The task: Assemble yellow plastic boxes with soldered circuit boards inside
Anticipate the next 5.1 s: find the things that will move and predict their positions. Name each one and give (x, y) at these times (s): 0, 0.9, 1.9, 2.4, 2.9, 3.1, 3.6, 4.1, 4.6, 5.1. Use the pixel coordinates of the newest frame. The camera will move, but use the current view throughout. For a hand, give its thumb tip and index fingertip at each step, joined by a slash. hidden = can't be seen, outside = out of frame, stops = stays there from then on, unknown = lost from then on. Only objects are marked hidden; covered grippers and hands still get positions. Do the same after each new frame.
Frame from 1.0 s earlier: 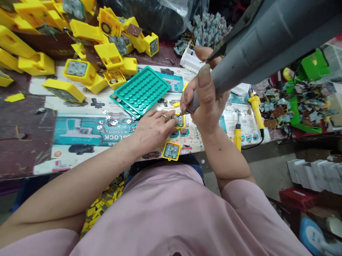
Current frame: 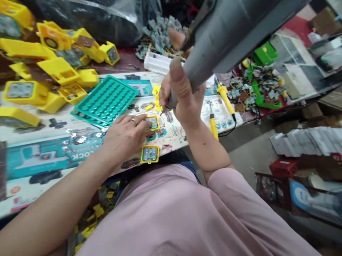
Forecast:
grey electric screwdriver: (227, 39) (247, 102) (222, 111) stops
empty green plastic tray: (106, 100) (106, 100) (106, 100) (110, 101) (110, 54) (119, 47) outside outside stops
yellow plastic box: hidden hidden (48, 169) (34, 179) (26, 181) (29, 182) (31, 186) (19, 192) outside (17, 206)
yellow plastic box: (152, 124) (133, 137) stops
left hand: (149, 130)/(151, 127) (151, 127)/(152, 110) (38, 162)/(81, 145) (44, 173)/(47, 164) (15, 182)/(49, 164) (17, 179)/(52, 162) (14, 196)/(61, 168) (11, 196)/(42, 172) outside/(10, 182) outside/(45, 173)
right hand: (163, 66)/(163, 91) (215, 125)/(227, 110) (221, 125)/(221, 123) (133, 108)/(132, 110) (122, 81)/(125, 81) (120, 65)/(136, 67) outside unknown

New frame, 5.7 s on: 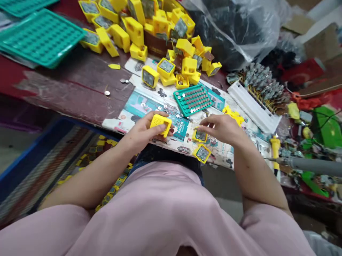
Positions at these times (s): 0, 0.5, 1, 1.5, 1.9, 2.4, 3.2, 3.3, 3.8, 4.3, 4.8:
yellow plastic box: (161, 125) (171, 120) (183, 128) (171, 123) (173, 125) (183, 129) (177, 129) (180, 128) (186, 130) (189, 132) (186, 127)
left hand: (170, 125)/(165, 116) (175, 122)/(172, 110) (191, 132)/(185, 121) (179, 126)/(173, 115) (180, 128)/(175, 116) (193, 132)/(186, 121) (187, 132)/(180, 122) (189, 132)/(182, 121) (195, 137)/(189, 125) (197, 139)/(193, 126) (196, 131)/(188, 122)
right hand: (196, 126)/(199, 126) (194, 119)/(193, 120) (192, 129)/(188, 130) (189, 131)/(190, 132) (185, 133)/(187, 134) (196, 128)/(193, 128) (201, 115)/(200, 116) (202, 115)/(201, 116) (197, 134)/(191, 132) (198, 136)/(193, 135) (216, 119)/(212, 117)

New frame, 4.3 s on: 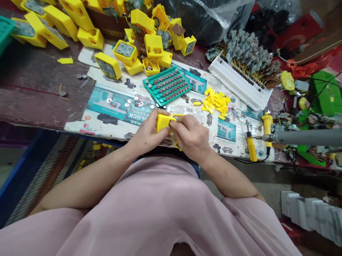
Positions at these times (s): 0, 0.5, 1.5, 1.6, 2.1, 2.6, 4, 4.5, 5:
yellow plastic box: (165, 123) (158, 119) (169, 119) (167, 119) (164, 117) (162, 117) (176, 135) (179, 135) (172, 117)
small yellow battery cover: (197, 104) (196, 104) (176, 117) (173, 117) (170, 116) hidden hidden hidden hidden
left hand: (174, 129)/(169, 117) (169, 121)/(162, 112) (173, 112)/(171, 110) (173, 113)/(170, 110) (172, 114)/(166, 108) (172, 112)/(167, 109) (179, 143)/(185, 110) (182, 143)/(194, 114) (167, 107)/(175, 108)
right hand: (173, 127)/(170, 126) (199, 105)/(197, 104) (179, 131)/(172, 127) (175, 130)/(171, 125) (174, 131)/(167, 129) (171, 126)/(166, 124) (173, 141)/(173, 130) (179, 140)/(178, 129) (188, 127)/(188, 111)

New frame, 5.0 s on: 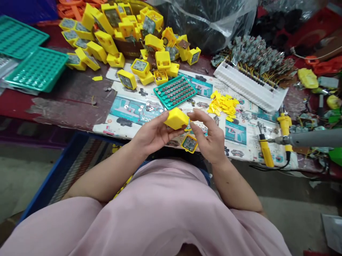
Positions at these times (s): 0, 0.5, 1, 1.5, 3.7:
grey electric screwdriver: (313, 139) (313, 139) (313, 139) (313, 139) (319, 134)
yellow plastic box: (176, 119) (172, 117) (174, 117) (175, 117) (167, 132)
left hand: (171, 109)/(179, 111) (165, 112)/(178, 110) (166, 111)/(178, 111) (166, 110)/(178, 111) (173, 135)/(171, 126)
right hand: (190, 127)/(189, 112) (183, 124)/(180, 113) (182, 127)/(180, 120) (188, 123)/(188, 118) (328, 159)/outside

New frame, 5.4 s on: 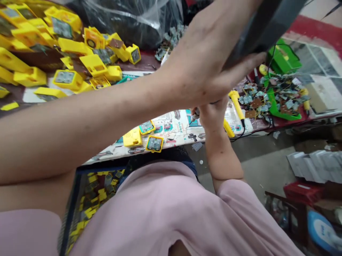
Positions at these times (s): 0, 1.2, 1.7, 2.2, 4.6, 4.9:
grey electric screwdriver: (262, 32) (269, 87) (217, 97) hidden (235, 111) (235, 111)
yellow plastic box: (133, 138) (133, 138) hidden hidden (115, 147) (119, 160)
yellow plastic box: (155, 144) (155, 144) (155, 144) (155, 144) (155, 144) (151, 159)
left hand: (232, 62)/(233, 20) (195, 94)/(196, 94) (158, 133)/(165, 117) (138, 139)/(134, 119) (132, 152)/(109, 127) (131, 162)/(117, 151)
right hand: (194, 86)/(204, 76) (246, 85)/(249, 77) unknown

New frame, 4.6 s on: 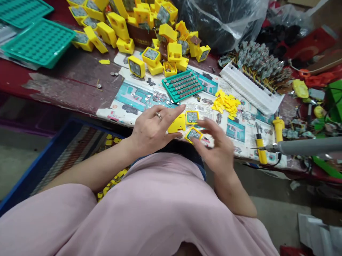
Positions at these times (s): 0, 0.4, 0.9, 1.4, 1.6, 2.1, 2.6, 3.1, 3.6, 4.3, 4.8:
yellow plastic box: (177, 124) (177, 135) (143, 143) hidden hidden hidden hidden hidden hidden hidden hidden
yellow plastic box: (192, 117) (192, 117) (192, 117) (192, 118) (196, 115) (187, 141) (156, 117) (164, 118) (163, 120) (164, 126) (168, 108)
yellow plastic box: (194, 136) (185, 148) hidden hidden hidden hidden hidden hidden hidden hidden hidden
left hand: (182, 134)/(186, 106) (177, 142)/(191, 126) (147, 151)/(160, 139) (135, 161)/(134, 159) (153, 153)/(157, 152) (186, 126)/(195, 117) (157, 104)/(166, 105) (166, 115)/(166, 111) (164, 121)/(169, 115) (166, 128)/(170, 120) (171, 108)/(170, 99)
right hand: (193, 144)/(197, 123) (181, 143)/(178, 126) (191, 168)/(182, 158) (192, 127)/(193, 114) (204, 112)/(191, 112) (192, 123)/(187, 141) (212, 92)/(209, 92) (205, 92)/(202, 93) (204, 88)/(200, 89) (206, 90)/(204, 92) (204, 92)/(205, 95)

